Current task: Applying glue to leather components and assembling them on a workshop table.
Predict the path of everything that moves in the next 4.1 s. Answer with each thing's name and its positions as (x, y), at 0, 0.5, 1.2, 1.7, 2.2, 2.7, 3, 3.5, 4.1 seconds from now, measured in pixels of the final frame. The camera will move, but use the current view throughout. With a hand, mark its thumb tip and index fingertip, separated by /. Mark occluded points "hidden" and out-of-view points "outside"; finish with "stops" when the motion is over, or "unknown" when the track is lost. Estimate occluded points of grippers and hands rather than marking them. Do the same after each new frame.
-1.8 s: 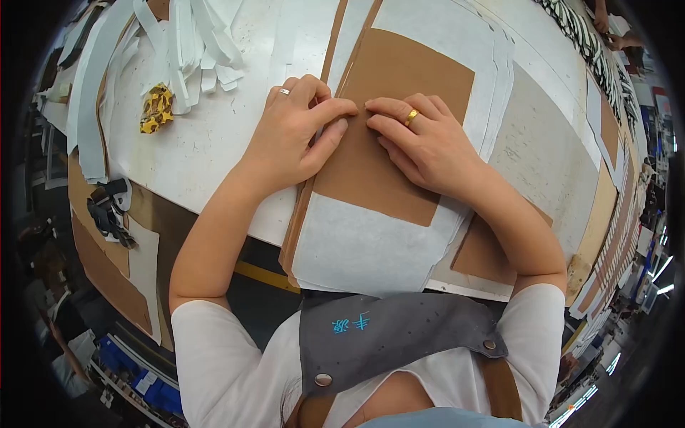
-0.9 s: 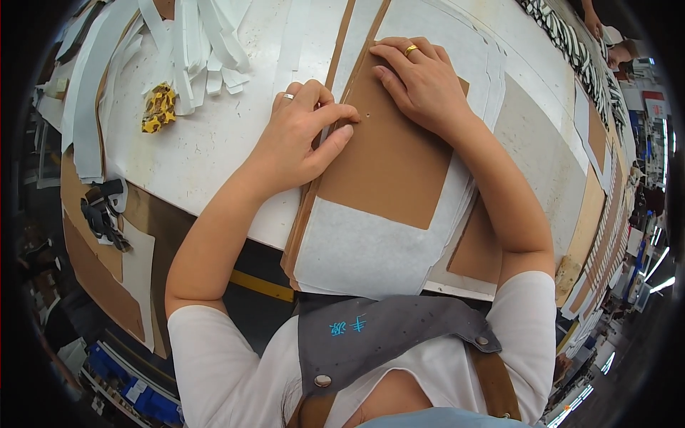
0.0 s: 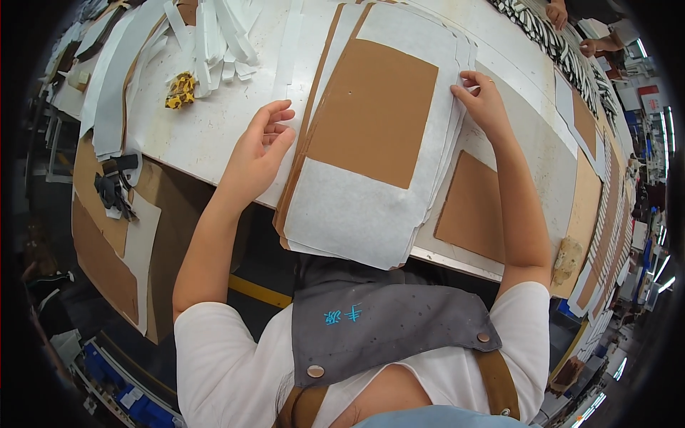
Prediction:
white panel with brown leather patch: (372, 118) (372, 118) (383, 119) (398, 130) (403, 126) stops
translucent glue squeeze bottle: (567, 259) (567, 259) (567, 259) (566, 258) (565, 258) (571, 137) (478, 39) (438, 17) (438, 13)
left hand: (290, 132)/(291, 106) (278, 142)/(274, 115) (357, 215)/(372, 187) (389, 240)/(406, 216) (322, 130)/(335, 118) (341, 85)/(356, 79) (333, 92)/(354, 85) (338, 97)/(358, 88) (336, 100)/(359, 95)
right hand: (456, 87)/(463, 77) (457, 84)/(465, 71) (452, 99)/(443, 98) (568, 151)/(571, 145) (567, 249)/(569, 263) (601, 153)/(576, 127) (523, 44)/(492, 44) (455, 4)/(454, 10) (462, 8)/(454, 17)

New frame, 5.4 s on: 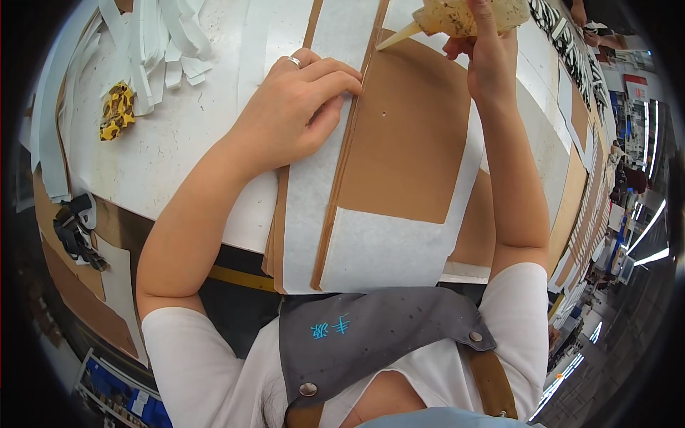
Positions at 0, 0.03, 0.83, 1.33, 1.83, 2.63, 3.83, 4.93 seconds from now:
translucent glue squeeze bottle: (467, 13) (471, 12) (467, 28) (462, 56) (485, 44) (464, 62) (444, 154) (526, 105)
right hand: outside outside outside (472, 37)/(452, 36) (499, 17)/(478, 14) (485, 33)/(460, 23) (479, 133)/(436, 113) (546, 96)/(502, 75)

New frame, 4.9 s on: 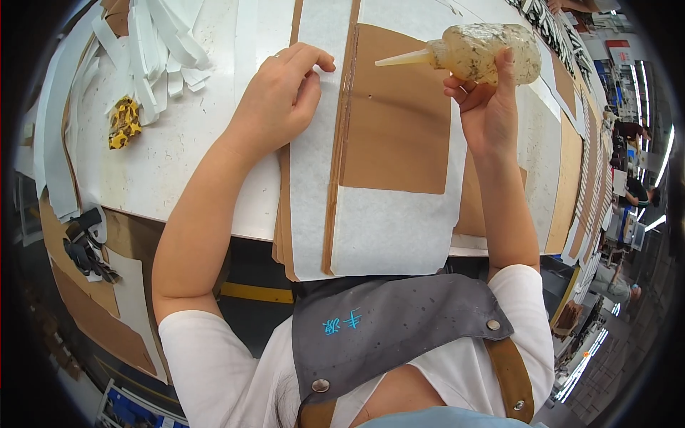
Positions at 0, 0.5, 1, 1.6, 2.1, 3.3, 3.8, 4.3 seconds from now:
white panel with brown leather patch: (398, 113) (398, 113) (398, 113) (398, 113) (398, 113) (386, 98) (377, 99) (371, 89)
translucent glue squeeze bottle: (484, 55) (515, 21) (615, 126) (558, 203) (555, 204) (566, 216) stops
left hand: (311, 76)/(323, 70) (306, 67)/(320, 60) (298, 63)/(311, 54) (229, 100)/(230, 65) (288, 147)/(294, 107) (372, 274)/(381, 249) (372, 285)/(383, 258) (382, 284)/(390, 258)
right hand: (511, 53)/(470, 46) (542, 26)/(509, 15) (630, 132)/(610, 110) (550, 201)/(567, 198) (560, 199)/(571, 204) (407, 64)/(423, 53) (413, 57)/(427, 49) (423, 41)/(444, 25)

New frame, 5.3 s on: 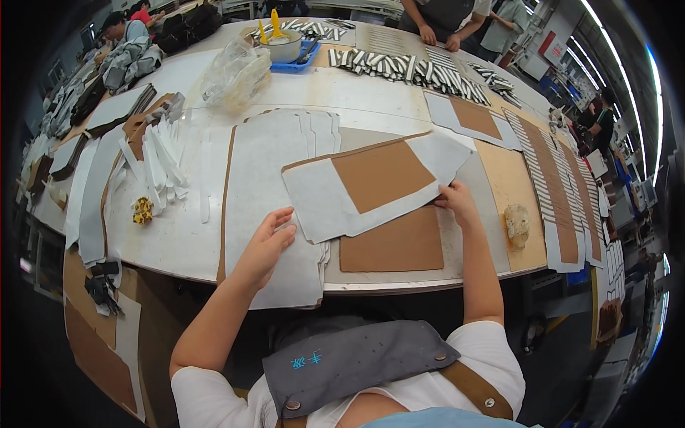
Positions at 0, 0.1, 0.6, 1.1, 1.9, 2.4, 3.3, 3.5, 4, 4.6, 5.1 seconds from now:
white panel with brown leather patch: (381, 180) (379, 180) (378, 180) (385, 177) (442, 137) (474, 127) (471, 129) (472, 130) (475, 131) (485, 129) (485, 129)
left hand: (293, 228)/(293, 211) (293, 220)/(291, 204) (286, 211)/(284, 198) (304, 204)/(308, 197) (365, 124)/(375, 118) (422, 111)/(426, 110) (423, 112)/(424, 107) (424, 113)/(424, 109) (428, 116)/(427, 112) (387, 108)/(390, 94) (307, 130)/(318, 133)
right hand: (445, 178)/(440, 180) (443, 184)/(438, 187) (444, 172)/(440, 179) (442, 176)/(439, 183) (489, 159)/(485, 156) (512, 154)/(512, 152) (507, 151)/(510, 154) (505, 151)/(510, 153) (511, 151)/(518, 156) (485, 128)/(496, 127) (468, 130)/(477, 120)

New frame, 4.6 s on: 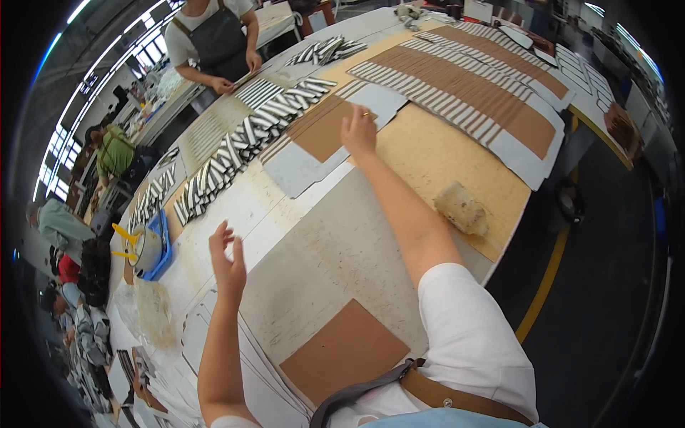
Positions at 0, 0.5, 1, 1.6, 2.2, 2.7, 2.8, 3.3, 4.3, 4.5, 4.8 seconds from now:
translucent glue squeeze bottle: (461, 209) (461, 209) (461, 209) (461, 209) (461, 209) (461, 209) (461, 209) (461, 209) (456, 193) stops
left hand: (236, 240)/(226, 223) (202, 356)/(209, 352) (251, 413)/(259, 422) (337, 413)/(334, 408) (317, 420)/(316, 411) outside outside outside outside outside outside
right hand: (345, 120)/(354, 105) (310, 186)/(307, 163) (339, 284)/(330, 265) (359, 265)/(355, 251) (358, 268)/(353, 257) (356, 272)/(351, 258) (358, 271)/(353, 258) (359, 270)/(354, 257) (457, 212)/(474, 198) (454, 194)/(474, 187) (442, 194)/(468, 194)

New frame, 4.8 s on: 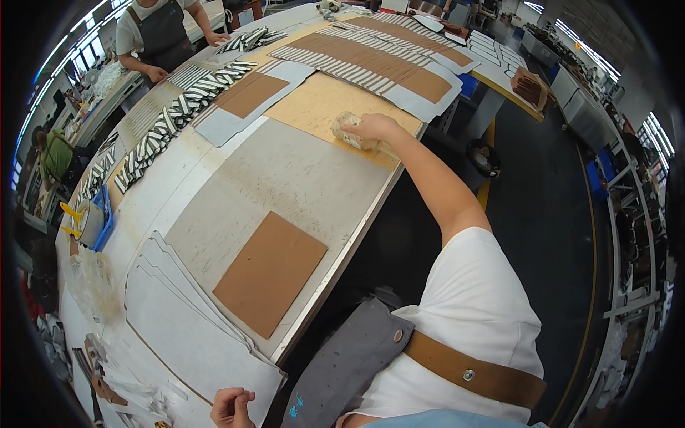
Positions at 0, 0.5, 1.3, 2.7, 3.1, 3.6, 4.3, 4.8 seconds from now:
translucent glue squeeze bottle: (351, 129) (312, 120) (273, 155) (189, 241) (187, 244) (190, 242) (205, 225) (225, 201)
left hand: (236, 392)/(231, 382) (233, 383)/(222, 365) (268, 366)/(268, 355) (252, 305)/(237, 292) stops
right hand: (341, 132)/(366, 134) (322, 100)/(310, 126) (278, 146)/(270, 155) (187, 261)/(182, 225) (188, 261)/(180, 234) (190, 259)/(183, 229) (206, 246)/(198, 210) (223, 221)/(219, 185)

